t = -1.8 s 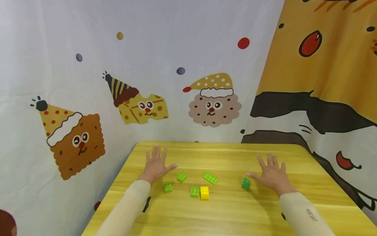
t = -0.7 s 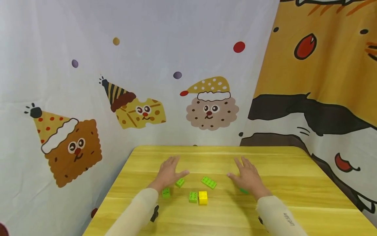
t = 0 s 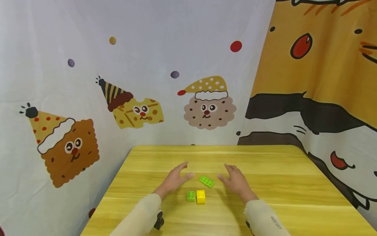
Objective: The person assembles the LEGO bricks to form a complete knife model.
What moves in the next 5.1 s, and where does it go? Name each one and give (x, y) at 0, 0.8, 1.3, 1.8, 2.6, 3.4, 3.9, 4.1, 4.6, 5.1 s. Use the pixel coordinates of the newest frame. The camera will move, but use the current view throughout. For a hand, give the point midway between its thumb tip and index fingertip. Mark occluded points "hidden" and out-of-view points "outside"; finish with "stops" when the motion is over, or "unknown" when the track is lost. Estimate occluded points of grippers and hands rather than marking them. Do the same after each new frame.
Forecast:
long lime green 2x4 brick: (207, 182) (207, 182) (207, 182) (206, 180) (207, 181) (214, 178) (209, 180) (206, 183) (205, 186) (205, 186)
left hand: (191, 168) (198, 185) (201, 194) (200, 197) (201, 197) (206, 193) stops
right hand: (223, 171) (215, 177) (212, 183) (211, 185) (212, 185) (219, 181) (213, 183) (211, 185) (210, 188) (209, 188)

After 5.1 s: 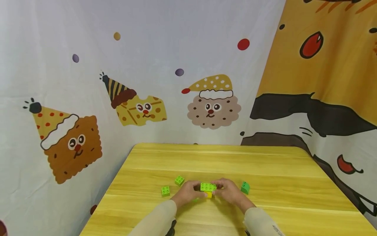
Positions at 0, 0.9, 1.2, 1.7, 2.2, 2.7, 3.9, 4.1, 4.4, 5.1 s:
left hand: (208, 193) (204, 189) (204, 189) (205, 188) (206, 188) (205, 188) (203, 182) (201, 178) (197, 173) (182, 169)

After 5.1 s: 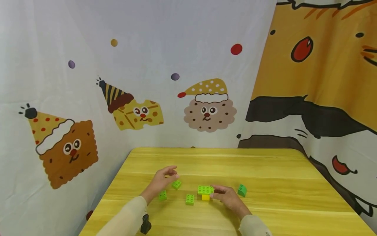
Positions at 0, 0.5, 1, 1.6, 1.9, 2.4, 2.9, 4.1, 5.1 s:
lime green 2x2 brick: (163, 195) (163, 195) (163, 195) (163, 195) (163, 195) (162, 195) (162, 194) (166, 179) (185, 170)
left hand: (178, 172) (167, 175) (159, 184) (160, 193) (160, 195) (162, 196) (163, 197) (166, 180) (185, 171)

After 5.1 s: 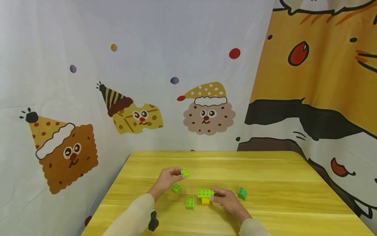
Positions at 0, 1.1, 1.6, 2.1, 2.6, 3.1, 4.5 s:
lime green 2x2 brick: (185, 172) (202, 180) (204, 184) (204, 188) stops
left hand: (185, 174) (202, 181) (204, 185) (205, 188) (207, 190) stops

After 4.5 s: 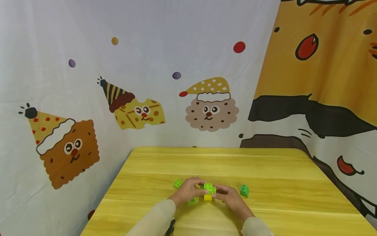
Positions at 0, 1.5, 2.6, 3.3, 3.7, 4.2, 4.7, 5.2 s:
left hand: (210, 189) (204, 183) (190, 171) (181, 172) (177, 176) (177, 179) (178, 183) (180, 185)

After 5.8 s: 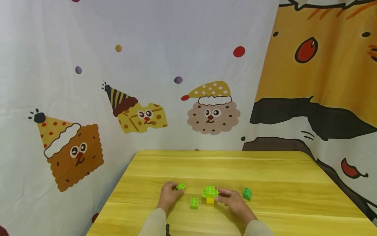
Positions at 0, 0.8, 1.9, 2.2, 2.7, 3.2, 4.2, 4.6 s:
lime green 2x2 brick: (181, 187) (178, 179) (193, 172) (198, 172) (204, 172) (206, 174) (210, 185) (210, 186)
left hand: (182, 189) (180, 182) (195, 173) (199, 173) (205, 174) (207, 176) (211, 187) (212, 188)

